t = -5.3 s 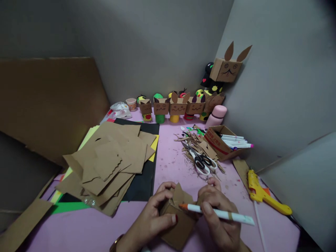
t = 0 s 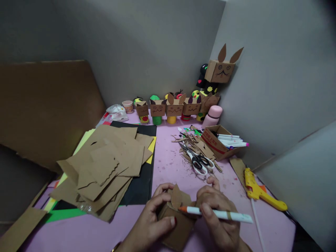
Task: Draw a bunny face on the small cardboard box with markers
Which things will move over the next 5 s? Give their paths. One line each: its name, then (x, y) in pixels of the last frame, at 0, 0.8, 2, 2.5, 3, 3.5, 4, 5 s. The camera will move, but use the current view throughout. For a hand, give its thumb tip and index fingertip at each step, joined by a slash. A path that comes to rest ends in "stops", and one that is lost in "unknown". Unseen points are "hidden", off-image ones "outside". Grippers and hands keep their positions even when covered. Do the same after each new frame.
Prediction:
white marker with orange tip: (215, 214) (213, 209) (222, 202) (215, 211) (213, 208) (214, 207) (219, 203) (216, 207)
left hand: (175, 223)/(177, 202) (177, 226)/(180, 205) (178, 228)/(182, 210) (175, 222)/(179, 205) (177, 224)/(179, 207) (177, 225)/(179, 207) (179, 227)/(183, 210) (176, 223)/(179, 205)
right hand: (203, 205)/(201, 219) (200, 201)/(200, 213) (212, 194)/(208, 205) (204, 202)/(205, 217) (200, 199)/(202, 213) (202, 198)/(202, 212) (207, 193)/(203, 205) (204, 198)/(204, 211)

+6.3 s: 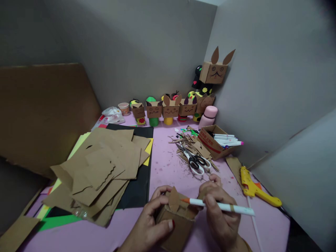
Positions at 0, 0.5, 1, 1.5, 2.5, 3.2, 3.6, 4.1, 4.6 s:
white marker with orange tip: (217, 206) (216, 208) (214, 206) (216, 201) (204, 217) (204, 212) (208, 209) (205, 216) (205, 214)
right hand: (206, 196)/(203, 210) (203, 198)/(201, 211) (202, 198)/(201, 211) (205, 192)/(202, 204) (192, 208)/(193, 222) (191, 205)/(189, 216) (196, 202)/(193, 214) (193, 208)/(193, 222) (193, 206)/(191, 219)

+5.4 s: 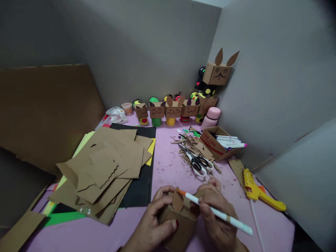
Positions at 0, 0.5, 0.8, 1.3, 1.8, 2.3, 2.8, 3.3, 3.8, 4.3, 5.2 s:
small cardboard box with bunny ears: (180, 224) (176, 219) (176, 218) (176, 219) (176, 218) (176, 218) (176, 218) (176, 219) (175, 217) (172, 204) (163, 191)
white marker with orange tip: (214, 211) (214, 222) (213, 221) (212, 217) (214, 216) (210, 220) (209, 219) (211, 219) (214, 212) (218, 206) (186, 184)
left hand: (178, 226)/(181, 206) (174, 218)/(175, 201) (173, 218)/(175, 201) (173, 219)/(175, 201) (173, 219)/(175, 202) (173, 220)/(175, 202) (174, 220)/(176, 203) (174, 218)/(175, 201) (173, 217)/(173, 200) (169, 208)/(168, 196) (159, 196)/(157, 180)
right hand: (201, 203)/(198, 213) (203, 210)/(200, 223) (200, 210)/(199, 223) (202, 207)/(198, 221) (202, 206)/(197, 217) (200, 209)/(196, 223) (197, 208)/(194, 223) (198, 209)/(197, 222) (202, 204)/(199, 212) (206, 200)/(201, 197) (172, 203)/(181, 180)

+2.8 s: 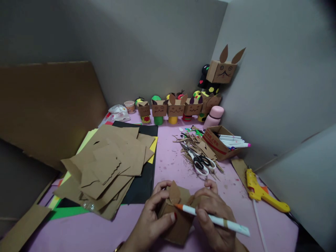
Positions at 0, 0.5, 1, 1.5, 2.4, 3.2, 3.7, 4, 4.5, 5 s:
small cardboard box with bunny ears: (178, 216) (178, 216) (177, 215) (174, 202) (165, 189) (168, 179) (168, 178) (168, 178) (168, 177) (166, 175)
white marker with orange tip: (212, 218) (213, 219) (217, 211) (220, 205) (189, 183) (186, 178) (186, 178) (188, 177) (186, 176) (188, 180)
left hand: (176, 218)/(178, 201) (175, 216)/(177, 199) (175, 215)/(175, 198) (171, 206)/(170, 194) (161, 193)/(159, 178) unknown
right hand: (200, 207)/(196, 221) (200, 208)/(199, 221) (205, 203)/(201, 211) (208, 199)/(204, 196) (174, 201)/(183, 179) (176, 195)/(180, 175) (173, 192)/(177, 173) (179, 190)/(180, 171) (180, 186)/(179, 170) (182, 179)/(181, 175)

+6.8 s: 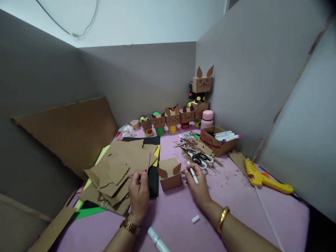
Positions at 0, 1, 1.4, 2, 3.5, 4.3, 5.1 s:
small cardboard box with bunny ears: (170, 174) (168, 174) (168, 174) (168, 175) (163, 182) (169, 177) (169, 177)
white marker with orange tip: (193, 173) (181, 170) (183, 170) (185, 170) (183, 173) (201, 163) (203, 162)
right hand: (185, 171)/(187, 170) (180, 188)/(177, 166) (180, 187)/(177, 166) (174, 185)/(180, 164) (175, 184)/(178, 169) (190, 167)/(197, 158) (193, 164)/(201, 156)

